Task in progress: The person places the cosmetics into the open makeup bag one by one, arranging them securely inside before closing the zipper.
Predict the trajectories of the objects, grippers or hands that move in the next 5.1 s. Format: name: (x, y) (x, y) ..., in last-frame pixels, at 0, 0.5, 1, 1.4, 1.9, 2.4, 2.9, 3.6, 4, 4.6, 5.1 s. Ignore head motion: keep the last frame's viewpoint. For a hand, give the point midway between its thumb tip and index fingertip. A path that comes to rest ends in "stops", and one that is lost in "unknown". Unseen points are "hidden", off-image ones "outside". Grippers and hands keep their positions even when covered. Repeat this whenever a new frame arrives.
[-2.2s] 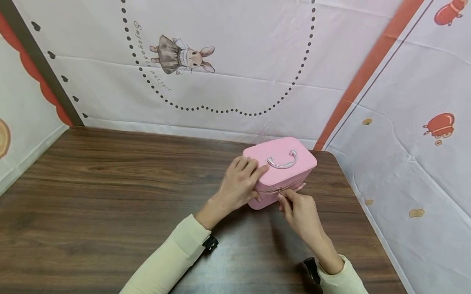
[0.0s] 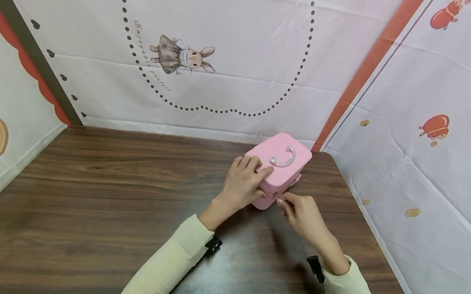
left hand: (265, 183) (261, 179) (266, 181) (267, 180) (267, 180) (270, 181) (271, 182) (253, 175) (256, 178) (262, 183) (267, 184)
right hand: (276, 206) (277, 207) (282, 205) (283, 203) (279, 205) (276, 206) (274, 205) (282, 207) (284, 205) (287, 202) (288, 202)

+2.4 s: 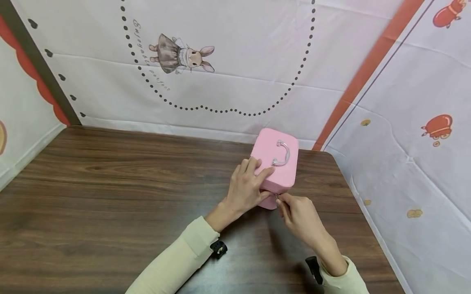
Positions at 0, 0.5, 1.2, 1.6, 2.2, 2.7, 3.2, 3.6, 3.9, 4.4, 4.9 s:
left hand: (270, 181) (272, 182) (253, 175) (256, 179) (262, 183) (267, 185) (269, 185) (270, 185) (270, 184) stops
right hand: (276, 207) (275, 206) (282, 207) (285, 206) (288, 203) (289, 203) (286, 202) (286, 203) (285, 203) stops

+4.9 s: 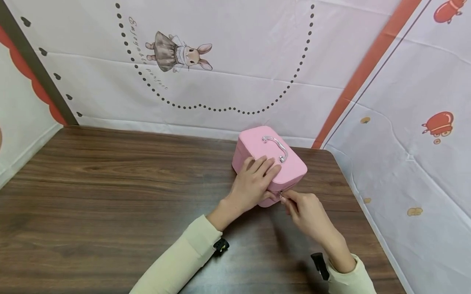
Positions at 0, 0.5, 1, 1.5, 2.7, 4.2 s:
left hand: (273, 183) (255, 168) (262, 173) (265, 172) (270, 171) (271, 170)
right hand: (282, 205) (284, 205) (288, 204) (289, 205) (278, 205) (274, 198)

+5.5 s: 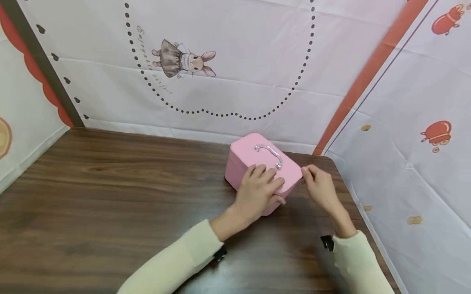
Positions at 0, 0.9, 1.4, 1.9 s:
pink makeup case with silver handle: (263, 171) (249, 167) (246, 165) (246, 150)
left hand: (281, 193) (242, 174) (237, 171) (225, 147)
right hand: (301, 171) (267, 161) (267, 161) (260, 158)

